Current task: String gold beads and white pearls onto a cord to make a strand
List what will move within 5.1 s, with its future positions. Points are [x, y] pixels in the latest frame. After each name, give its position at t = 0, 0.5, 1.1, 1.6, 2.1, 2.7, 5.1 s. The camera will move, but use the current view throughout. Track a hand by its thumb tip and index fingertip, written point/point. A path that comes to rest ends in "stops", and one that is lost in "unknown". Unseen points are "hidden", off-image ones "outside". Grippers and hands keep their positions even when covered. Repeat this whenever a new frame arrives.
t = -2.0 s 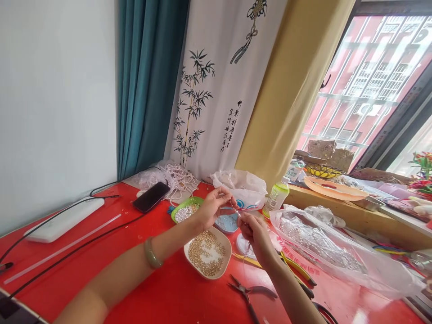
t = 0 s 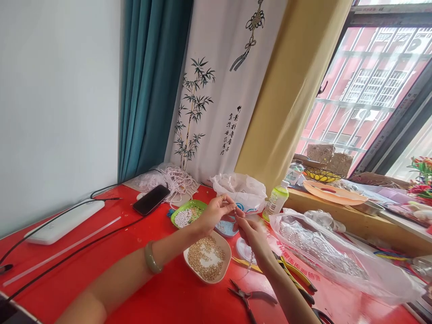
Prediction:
pearl and gold bead strand: [251, 255] [253, 257] [252, 254] [231, 246] [236, 248] [242, 255] hidden
left hand: [240, 205]/[234, 208] [241, 206]/[233, 210] [239, 206]/[234, 211] [245, 220]/[242, 222] [247, 226]/[243, 227] [221, 218]/[219, 224] [214, 214]/[214, 217]
right hand: [235, 216]/[235, 231] [236, 216]/[237, 236] [237, 216]/[237, 238] [245, 214]/[240, 210] [252, 210]/[249, 213] [255, 235]/[256, 243] unknown

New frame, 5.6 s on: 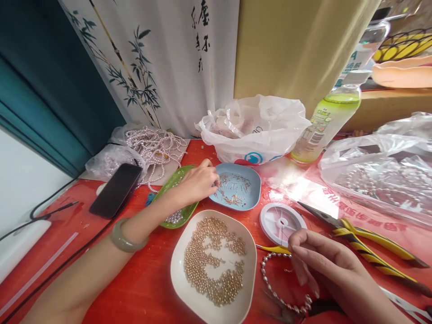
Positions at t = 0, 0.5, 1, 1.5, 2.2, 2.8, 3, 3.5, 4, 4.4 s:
pearl and gold bead strand: [269, 286] [281, 305] outside outside outside outside outside outside outside outside
left hand: [214, 186]/[216, 190] [223, 188]/[223, 187] [260, 257]/[251, 243] [259, 258]/[256, 255] [263, 262]/[258, 255] [271, 273]/[262, 261] [270, 276]/[261, 266] [266, 278]/[261, 274] [217, 208]/[223, 205] [193, 182]/[194, 179]
right hand: [290, 243]/[291, 257] [294, 248]/[295, 258] [282, 292]/[288, 304] [285, 305]/[295, 323] [281, 295]/[288, 310] [268, 289]/[268, 296] [271, 293]/[272, 302] [267, 292]/[268, 299] [270, 279]/[265, 278] [274, 285]/[265, 276]

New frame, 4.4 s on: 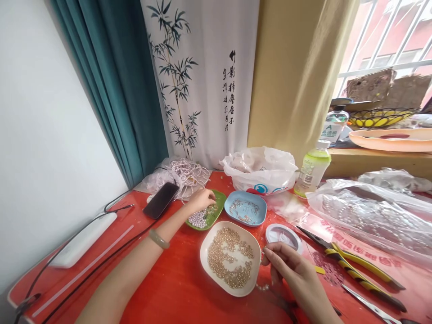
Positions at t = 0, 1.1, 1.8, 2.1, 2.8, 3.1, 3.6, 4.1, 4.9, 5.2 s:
pearl and gold bead strand: [261, 284] [276, 287] [284, 302] [282, 302] [281, 301] [280, 300] [278, 295] [277, 296] [277, 295] [274, 293]
left hand: [215, 202]/[215, 200] [264, 242]/[260, 236] [267, 252]/[265, 246] [267, 250]/[264, 245] [265, 250]/[262, 245] [266, 250]/[265, 246] [265, 253]/[264, 248] [265, 254]/[266, 248] [266, 255]/[267, 247] [271, 258]/[269, 246]
right hand: [266, 247]/[264, 255] [279, 258]/[281, 273] [282, 271]/[286, 285] [283, 269]/[285, 283] [281, 269]/[285, 284] [279, 271]/[285, 286] [281, 274]/[284, 284] [281, 276]/[284, 287] [278, 270]/[282, 285] [278, 264]/[275, 274]

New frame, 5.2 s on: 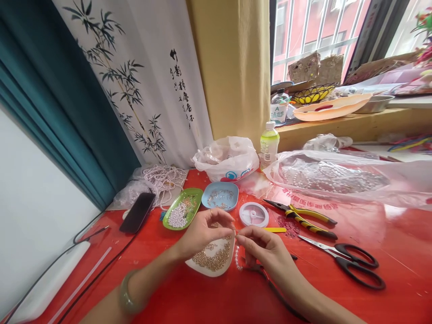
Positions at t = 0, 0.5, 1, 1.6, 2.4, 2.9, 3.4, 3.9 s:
left hand: [233, 231]/[233, 223] [245, 250]/[245, 245] [243, 250]/[243, 249] [240, 249]/[243, 247] [230, 242]/[235, 240] stops
right hand: [236, 234]/[238, 244] [238, 232]/[238, 240] [243, 224]/[240, 228] [252, 216]/[250, 218] [254, 237]/[254, 245] [255, 238]/[251, 246] [252, 239]/[248, 245] [253, 240]/[246, 246]

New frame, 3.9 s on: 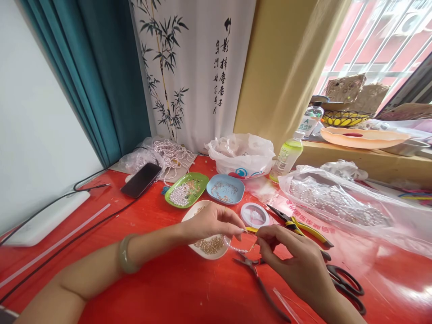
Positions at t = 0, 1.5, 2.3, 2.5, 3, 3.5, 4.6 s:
right hand: [266, 239]/[258, 242] [256, 238]/[249, 239] [246, 237]/[243, 237] [247, 233]/[244, 238] [244, 233]/[245, 239] [246, 230]/[246, 239] [257, 223]/[252, 223]

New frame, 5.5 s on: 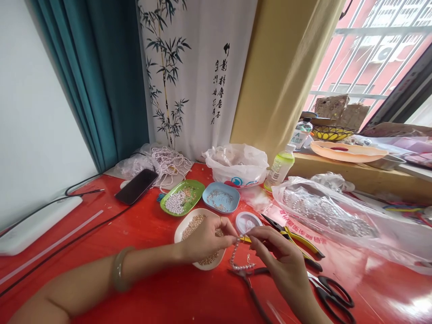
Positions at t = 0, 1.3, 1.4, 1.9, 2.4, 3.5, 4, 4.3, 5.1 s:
pearl and gold bead strand: [235, 263] [246, 259] [246, 260] [248, 253] [240, 258] [241, 259] [238, 258] stops
left hand: [237, 239]/[235, 239] [244, 247]/[244, 246] [244, 247]/[244, 246] [241, 250]/[238, 253] [250, 229]/[251, 237] [255, 239]/[257, 241] [254, 238]/[253, 239] [253, 241]/[249, 246] [251, 241]/[249, 243]
right hand: [251, 239]/[247, 239] [252, 235]/[253, 241] [252, 236]/[251, 241] [264, 237]/[258, 238] [262, 242]/[261, 248] [267, 236]/[261, 239] [263, 238]/[253, 234] [263, 245]/[253, 248] [259, 240]/[255, 247]

